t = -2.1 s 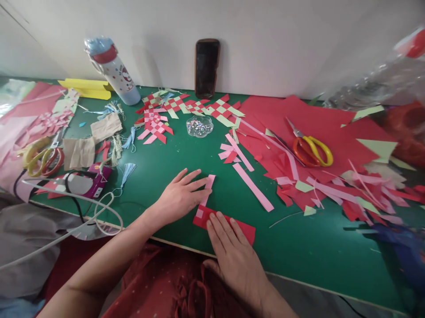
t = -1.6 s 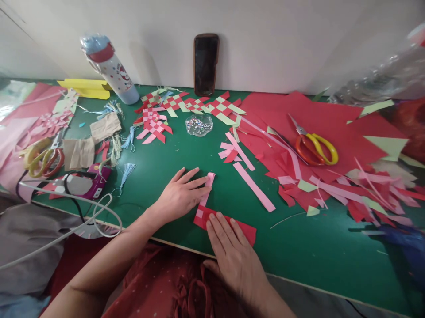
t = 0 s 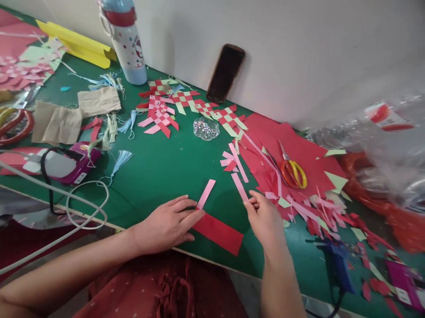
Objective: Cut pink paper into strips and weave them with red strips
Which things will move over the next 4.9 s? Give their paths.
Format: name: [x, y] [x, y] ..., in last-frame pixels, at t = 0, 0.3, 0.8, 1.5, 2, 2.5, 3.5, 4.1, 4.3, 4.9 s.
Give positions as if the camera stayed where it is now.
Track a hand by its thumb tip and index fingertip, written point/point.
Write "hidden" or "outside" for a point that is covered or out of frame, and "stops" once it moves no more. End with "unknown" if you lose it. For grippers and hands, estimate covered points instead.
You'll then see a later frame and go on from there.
folded pink paper strip: [240, 189] [243, 188] [237, 221] [268, 220] [261, 195] [245, 204] [228, 230] [235, 226] [235, 227] [249, 224]
left hand: [195, 236]/[203, 215] [192, 225]/[202, 212] [192, 227]/[202, 215] [191, 235]/[199, 221] [190, 238]/[200, 226] [189, 234]/[198, 223] [192, 226]/[202, 224] [192, 226]/[200, 223] [192, 226]/[199, 223] [187, 234]/[196, 226]
right hand: [247, 199]/[248, 192] [246, 199]/[245, 200] [244, 223]/[242, 223] [271, 231]/[281, 216] [261, 207]/[267, 202] [245, 214]/[244, 195] [229, 243]/[224, 226] [234, 238]/[231, 222] [230, 242]/[226, 228] [225, 247]/[218, 235]

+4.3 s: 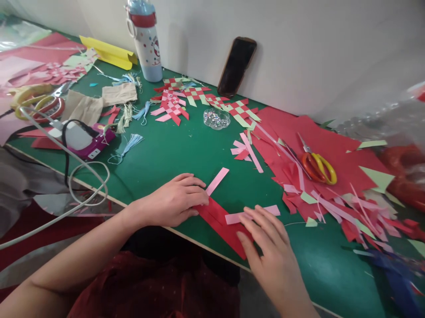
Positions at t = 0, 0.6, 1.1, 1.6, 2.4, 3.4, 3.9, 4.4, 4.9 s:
folded pink paper strip: [247, 215] [264, 211] [264, 211] [264, 211] [264, 211] [266, 211] [271, 204] [277, 197] [277, 197]
folded red paper strip: [221, 233] [221, 233] [211, 223] [213, 227] [216, 229] [212, 225] [219, 231] [214, 227] [213, 227]
pair of red paper strips: [222, 217] [222, 217] [214, 210] [214, 208] [216, 206] [219, 198] [257, 183] [263, 188] [263, 188]
left hand: [198, 210]/[206, 207] [192, 217]/[203, 211] [192, 238]/[197, 213] [195, 248]/[200, 213] [195, 237]/[201, 208] [195, 236]/[202, 208] [195, 236]/[202, 208] [193, 211]/[202, 200] [199, 212]/[204, 198]
right hand: [241, 232]/[237, 215] [236, 239]/[227, 224] [227, 230]/[218, 216] [224, 222]/[216, 208] [223, 222]/[218, 205] [214, 225]/[215, 202] [250, 187]/[256, 172] [218, 238]/[223, 229] [227, 230]/[227, 228]

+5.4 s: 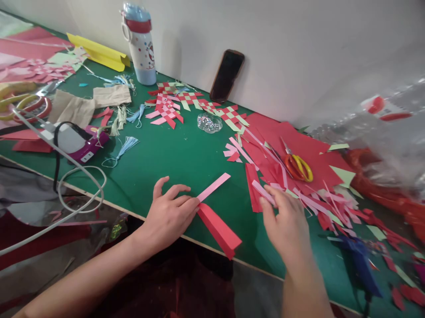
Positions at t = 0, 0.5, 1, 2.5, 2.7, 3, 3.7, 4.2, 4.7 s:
folded pink paper strip: [265, 194] [268, 200] [226, 211] [231, 230] [229, 230] [217, 224] [204, 203] [216, 190] [216, 192]
folded red paper strip: [218, 229] [214, 225] [221, 227] [211, 225] [208, 226] [206, 233] [205, 216] stops
left hand: [197, 203]/[200, 204] [195, 202]/[197, 206] [197, 204]/[198, 201] [198, 204]/[199, 206] [197, 204]/[199, 207] [198, 206]/[199, 208] [181, 211]/[198, 206] [188, 212]/[199, 209] [181, 207]/[194, 205]
right hand: [262, 200]/[260, 190] [268, 192]/[269, 193] [237, 212]/[231, 214] [257, 232]/[244, 234] [264, 238]/[239, 236] [230, 219]/[225, 228] [208, 196]/[203, 199] [211, 219]/[200, 208] [204, 222]/[201, 208]

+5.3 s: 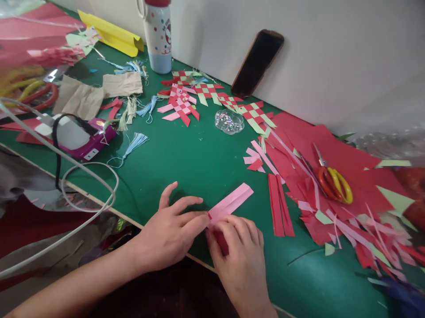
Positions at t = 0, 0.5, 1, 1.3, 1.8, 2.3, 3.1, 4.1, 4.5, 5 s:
folded pink paper strip: [266, 160] [266, 160] [266, 160] [266, 160] [266, 160] [266, 160] [266, 160] [264, 152] [314, 147] [277, 230]
folded red paper strip: [222, 242] [225, 246] [217, 235] [220, 239] [222, 247] [237, 270] stops
left hand: [193, 222]/[207, 225] [196, 226]/[209, 228] [196, 227]/[212, 230] [196, 230]/[212, 232] [194, 233]/[210, 233] [193, 231]/[212, 230] [195, 240]/[215, 236] [203, 243]/[217, 237] [207, 254]/[217, 241] [207, 252]/[208, 244]
right hand: [213, 228]/[213, 227] [217, 235]/[215, 227] [221, 235]/[214, 226] [221, 235]/[214, 226] [225, 237]/[217, 223] [227, 249]/[218, 232] [229, 263]/[221, 242] [263, 157]/[266, 154] [309, 149]/[310, 147] [274, 217]/[271, 219]

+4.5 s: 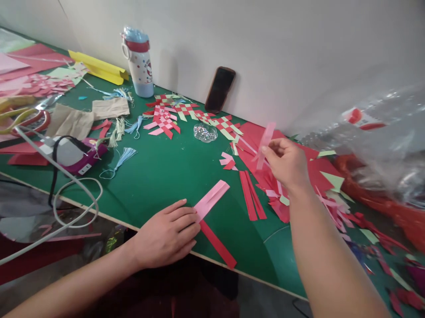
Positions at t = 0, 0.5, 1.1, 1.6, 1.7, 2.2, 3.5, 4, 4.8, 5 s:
folded pink paper strip: [265, 146] [249, 212] [235, 219] [235, 219] [235, 219] [235, 219] [235, 221] [241, 215] [256, 211] [239, 211]
folded red paper strip: [217, 244] [217, 244] [217, 244] [227, 250] [226, 248] [224, 246] [227, 245] [227, 245] [226, 245] [224, 242]
left hand: [196, 241]/[203, 229] [196, 239]/[197, 233] [204, 230]/[208, 220] [205, 232]/[207, 222] [205, 232]/[207, 222] [204, 229]/[208, 222] [205, 224]/[204, 223] [204, 223]/[204, 223] [201, 224]/[204, 222] [199, 224]/[203, 221]
right hand: [262, 147]/[264, 147] [245, 202]/[245, 204] [235, 253]/[237, 248] [231, 253]/[231, 248] [229, 253]/[230, 255] [232, 243]/[229, 245] [237, 229]/[232, 231] [253, 225]/[246, 223] [259, 197]/[250, 193] [257, 198]/[247, 197]

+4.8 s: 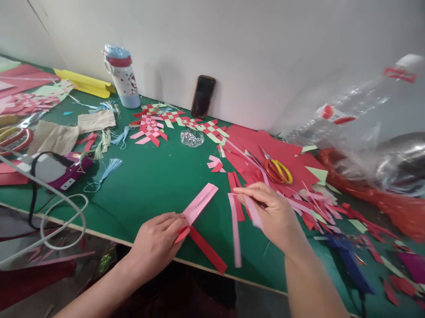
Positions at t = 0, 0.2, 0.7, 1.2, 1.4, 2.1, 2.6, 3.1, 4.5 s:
folded pink paper strip: [238, 210] [222, 212] [212, 239] [233, 234] [237, 231] [206, 248] [201, 249] [194, 230] [207, 252]
folded red paper strip: [205, 246] [204, 245] [203, 245] [204, 245] [204, 245] [199, 237] [205, 243] [202, 247] [204, 243]
left hand: [186, 229]/[190, 226] [184, 229]/[189, 226] [182, 230]/[189, 225] [183, 229]/[188, 224] [183, 230]/[189, 224] [188, 239]/[191, 230] [189, 241]/[192, 235] [190, 242]/[190, 226] [187, 235]/[191, 235]
right hand: [239, 196]/[232, 193] [236, 196]/[230, 196] [222, 242]/[223, 254] [221, 237]/[222, 239] [219, 229]/[222, 233] [197, 244]/[192, 238] [203, 258]/[203, 252] [207, 227]/[201, 226] [219, 260]/[210, 257]

